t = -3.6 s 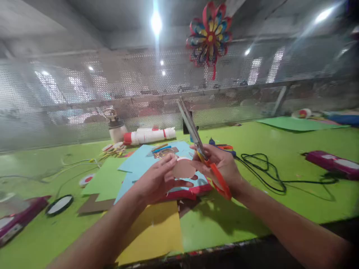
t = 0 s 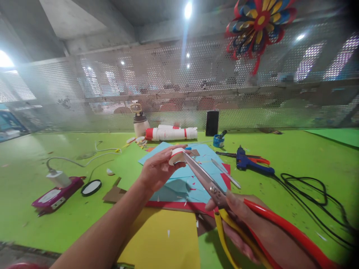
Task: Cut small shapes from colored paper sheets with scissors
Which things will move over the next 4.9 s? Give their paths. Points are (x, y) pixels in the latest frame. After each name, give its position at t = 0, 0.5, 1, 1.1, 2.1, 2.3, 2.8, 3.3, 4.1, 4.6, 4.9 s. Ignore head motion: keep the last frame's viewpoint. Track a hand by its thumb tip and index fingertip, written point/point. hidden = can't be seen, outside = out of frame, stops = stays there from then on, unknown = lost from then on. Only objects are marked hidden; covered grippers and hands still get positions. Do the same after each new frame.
large scissors with red and yellow handles: hidden hidden (217, 201) (218, 206) (220, 208) (220, 208) (221, 209) (221, 210) (220, 208) stops

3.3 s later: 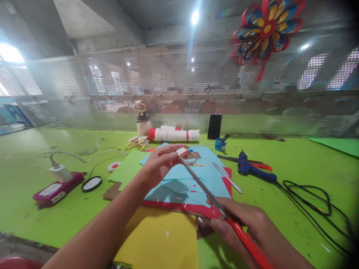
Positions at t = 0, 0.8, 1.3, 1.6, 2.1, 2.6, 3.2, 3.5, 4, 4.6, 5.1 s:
round cardboard piece with white and red paper rim: (181, 153) (182, 152) (182, 153) (182, 153) (182, 153) (182, 154) (181, 155) (182, 156) (178, 152) (175, 155) (174, 158)
left hand: (179, 153)/(186, 147) (178, 153)/(184, 147) (178, 153)/(185, 147) (178, 153)/(185, 147) (179, 153)/(184, 147) (179, 153)/(184, 148) (179, 153)/(185, 148) (178, 153)/(186, 148) (174, 156)/(181, 141) (171, 164)/(183, 148) (171, 168)/(183, 152)
right hand: (210, 217)/(206, 225) (212, 219)/(211, 229) (212, 220)/(212, 228) (212, 220)/(211, 227) (212, 219)/(211, 226) (212, 219)/(211, 227) (212, 219)/(210, 226) (211, 222)/(213, 228) (213, 221)/(210, 204) (221, 219)/(217, 231) (213, 220)/(214, 230)

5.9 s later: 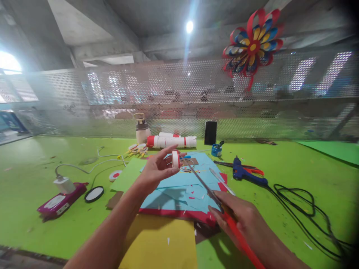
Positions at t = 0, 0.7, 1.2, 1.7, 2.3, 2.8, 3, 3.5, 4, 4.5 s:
large scissors with red and yellow handles: (218, 202) (215, 204) (217, 204) (216, 206) (217, 207) (219, 210) (222, 210) stops
left hand: (180, 171)/(178, 148) (185, 175)/(183, 154) (186, 175)/(183, 155) (186, 176)/(183, 155) (185, 176)/(184, 155) (184, 175)/(183, 156) (184, 176)/(184, 157) (183, 177)/(183, 158) (184, 174)/(182, 154) (185, 174)/(184, 155)
right hand: (214, 208)/(209, 202) (215, 211)/(205, 200) (216, 213)/(204, 200) (216, 213)/(208, 214) (215, 214)/(209, 218) (214, 217)/(210, 222) (213, 219)/(207, 224) (216, 217)/(209, 217) (214, 212)/(208, 211) (214, 212)/(207, 209)

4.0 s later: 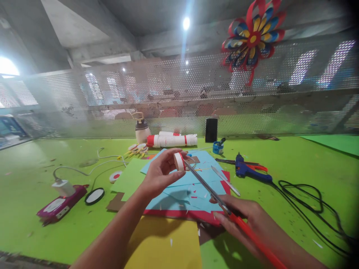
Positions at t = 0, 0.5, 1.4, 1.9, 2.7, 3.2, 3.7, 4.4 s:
large scissors with red and yellow handles: (224, 208) (225, 207) (223, 202) (220, 201) (221, 200) (222, 202) (224, 196) (222, 193)
round cardboard piece with white and red paper rim: (179, 162) (179, 163) (178, 163) (178, 163) (179, 163) (179, 164) (176, 163) (171, 161)
left hand: (185, 173)/(182, 153) (186, 174)/(184, 153) (187, 172)/(183, 156) (185, 173)/(183, 155) (188, 172)/(184, 155) (187, 171)/(185, 157) (184, 170)/(182, 157) (172, 157)/(176, 157)
right hand: (218, 212)/(211, 211) (218, 212)/(210, 208) (220, 206)/(212, 199) (219, 206)/(210, 199) (230, 206)/(215, 191) (229, 208)/(217, 195) (224, 201)/(216, 192) (227, 198)/(228, 192)

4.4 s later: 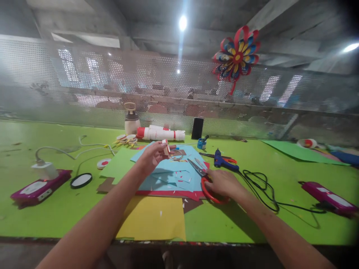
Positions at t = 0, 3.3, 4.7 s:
large scissors with red and yellow handles: (204, 175) (219, 201) (208, 176)
round cardboard piece with white and red paper rim: (165, 148) hidden (172, 151)
left hand: (167, 145)/(169, 145) (196, 150)/(202, 152) (169, 144)/(180, 149)
right hand: (207, 181)/(208, 177) (193, 165)/(194, 154) (209, 184)/(207, 175)

